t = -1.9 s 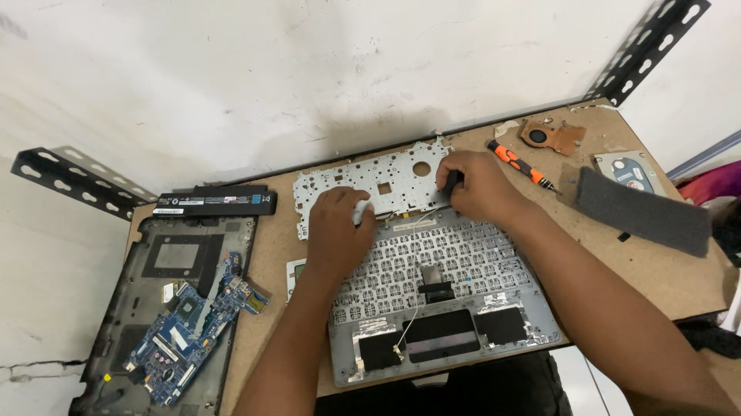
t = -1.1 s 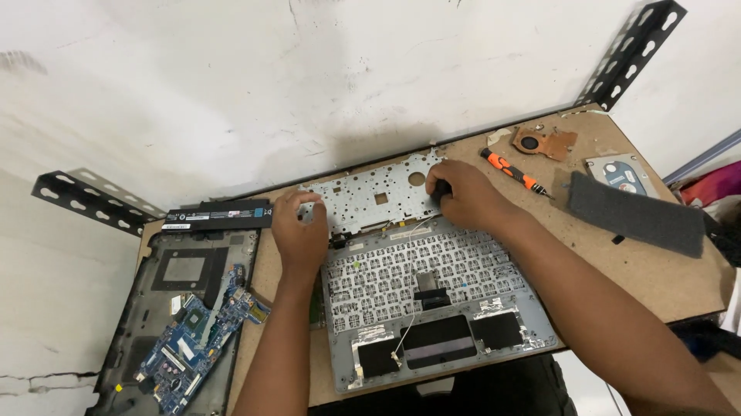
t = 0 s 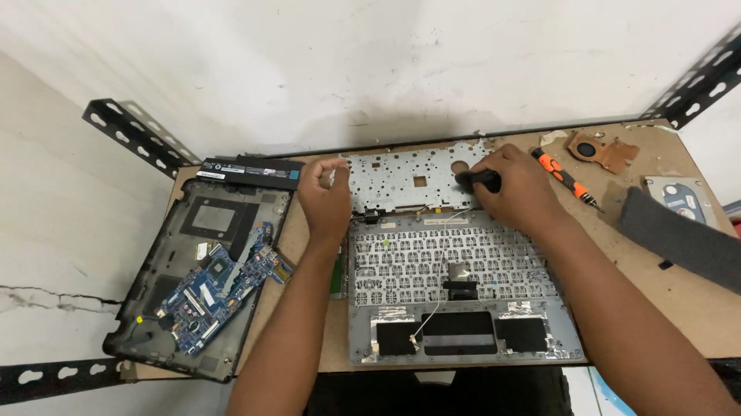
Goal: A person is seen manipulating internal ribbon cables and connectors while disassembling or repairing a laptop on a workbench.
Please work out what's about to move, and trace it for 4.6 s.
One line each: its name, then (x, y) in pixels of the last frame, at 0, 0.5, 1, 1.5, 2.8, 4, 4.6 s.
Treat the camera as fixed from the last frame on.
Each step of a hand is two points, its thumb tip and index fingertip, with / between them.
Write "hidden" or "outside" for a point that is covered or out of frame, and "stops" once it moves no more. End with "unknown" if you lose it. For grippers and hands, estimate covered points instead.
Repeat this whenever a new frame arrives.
small black foam piece: (477, 180) (479, 178) (475, 174) (468, 180) (467, 186) (460, 194) (459, 192)
thin white cable: (443, 283) (443, 283) (443, 283) (442, 285) (413, 256) (434, 215) hidden
left hand: (342, 171)/(347, 166) (351, 175)/(357, 173) (365, 177)/(372, 178) (453, 237)/(431, 252) (434, 218)/(441, 216) (420, 186)/(437, 207) (445, 216)/(444, 212)
right hand: (482, 186)/(473, 173) (482, 186)/(475, 168) (477, 179)/(469, 157) (466, 185)/(461, 164) (457, 193)/(466, 182) (449, 199)/(447, 184) (441, 196)/(445, 186)

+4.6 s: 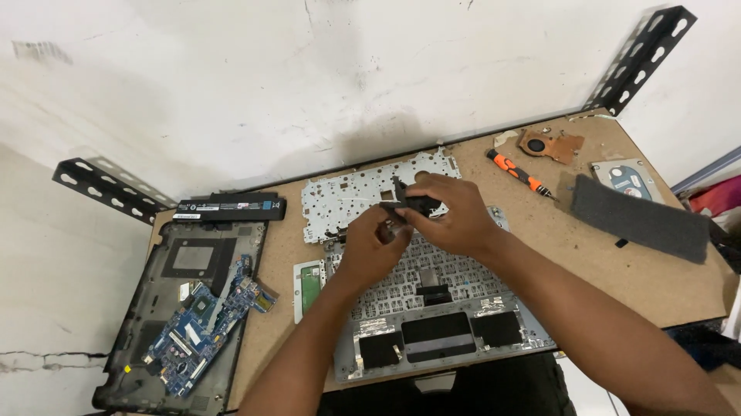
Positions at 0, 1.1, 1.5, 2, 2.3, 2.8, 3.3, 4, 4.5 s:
small black foam piece: (415, 201) (404, 207) (411, 198) (423, 190) (410, 201) (427, 187) (411, 201) (420, 194) (420, 192)
thin white cable: hidden hidden hidden (394, 165) hidden hidden hidden (407, 218) (413, 219)
left hand: (408, 225)/(408, 222) (406, 215)/(410, 239) (407, 218)/(414, 229) stops
right hand: (399, 208)/(400, 197) (393, 211)/(398, 198) (402, 197)/(408, 188) (416, 184)/(421, 178) (405, 196)/(408, 193) (418, 184)/(425, 178) (403, 200)/(409, 191) (411, 188)/(413, 186) (413, 188)/(415, 186)

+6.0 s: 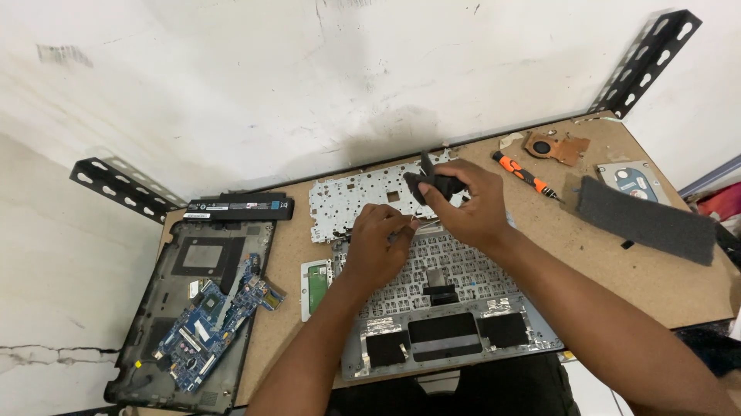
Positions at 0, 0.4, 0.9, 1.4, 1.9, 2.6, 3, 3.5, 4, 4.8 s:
small black foam piece: (433, 185) (412, 206) (411, 206) (409, 212) (409, 210) (413, 208) (426, 193) (457, 157) (446, 164) (421, 193)
thin white cable: (421, 220) (402, 215) (374, 208) (367, 214) (367, 203) (384, 209) (420, 222) (421, 224) (420, 222) (393, 195)
left hand: (412, 221)/(417, 223) (412, 221)/(417, 230) (405, 211)/(401, 195) (389, 204)/(398, 187) (382, 202)/(393, 186) (420, 225)/(423, 229) (421, 229)/(424, 230) (420, 232)/(420, 233) (418, 231)/(418, 231) (417, 219)/(423, 216)
right hand: (427, 182)/(426, 177) (405, 208)/(404, 199) (405, 208)/(402, 201) (400, 213)/(399, 201) (403, 215)/(399, 203) (403, 211)/(403, 201) (417, 191)/(421, 182) (446, 159)/(453, 153) (436, 165)/(438, 158) (413, 195)/(422, 180)

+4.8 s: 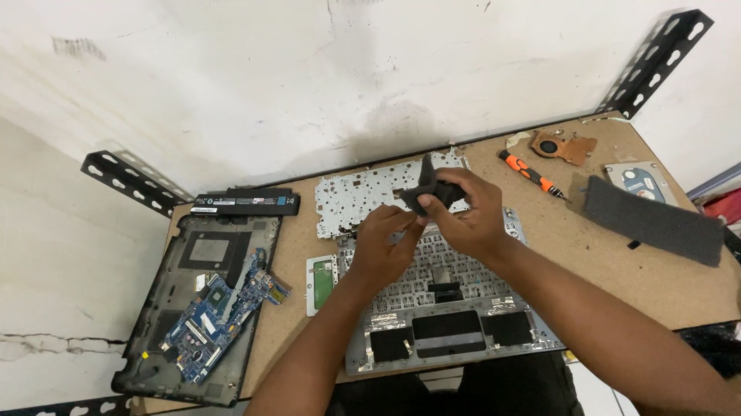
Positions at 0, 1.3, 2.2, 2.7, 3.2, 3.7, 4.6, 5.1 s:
small black foam piece: (428, 191) (420, 202) (419, 203) (422, 203) (429, 202) (432, 207) stops
thin white cable: (401, 192) (384, 208) (384, 205) (343, 197) (330, 199) (336, 193) (373, 199) (371, 199)
left hand: (424, 217)/(430, 214) (400, 200)/(399, 192) (398, 200)/(398, 196) (358, 186)/(363, 191) (341, 186)/(346, 186) (348, 183)/(357, 181) (398, 198)/(397, 204) (391, 194)/(393, 203)
right hand: (421, 192)/(430, 177) (410, 206)/(403, 188) (407, 203)/(402, 191) (413, 203)/(409, 192) (421, 208)/(417, 194) (427, 215)/(420, 204) (429, 214)/(420, 203) (437, 216)/(426, 206)

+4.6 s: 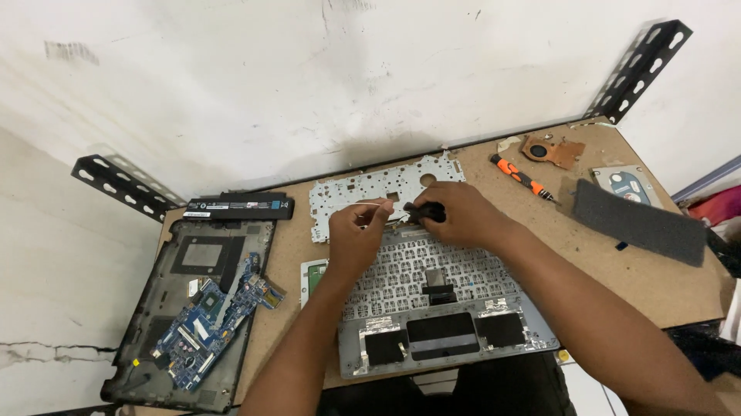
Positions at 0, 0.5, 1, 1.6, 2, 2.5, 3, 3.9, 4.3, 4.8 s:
thin white cable: (367, 203) (365, 203) (361, 199) (359, 199) (358, 199) (359, 200) (352, 198) (343, 187) (345, 187) (349, 189)
left hand: (392, 202)/(391, 209) (385, 199)/(387, 208) (372, 193)/(384, 210) (366, 194)/(381, 203) (365, 194)/(381, 201) (372, 197)/(383, 209) (354, 195)/(376, 198) (352, 197)/(358, 178) (356, 196)/(363, 181) (357, 197)/(367, 182)

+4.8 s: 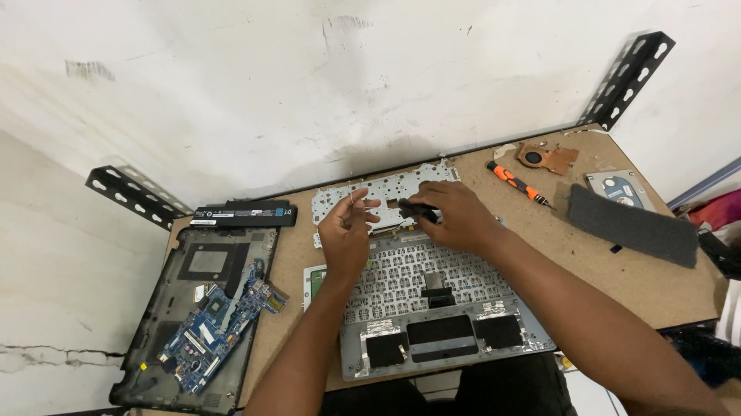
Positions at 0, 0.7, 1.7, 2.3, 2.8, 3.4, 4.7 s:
thin white cable: (350, 196) (341, 191) (331, 191) stops
left hand: (357, 204)/(367, 189) (348, 198)/(358, 190) (344, 192)/(350, 186) (350, 196)/(351, 186) (350, 195)/(351, 185) (352, 196)/(350, 186) (358, 199)/(355, 189)

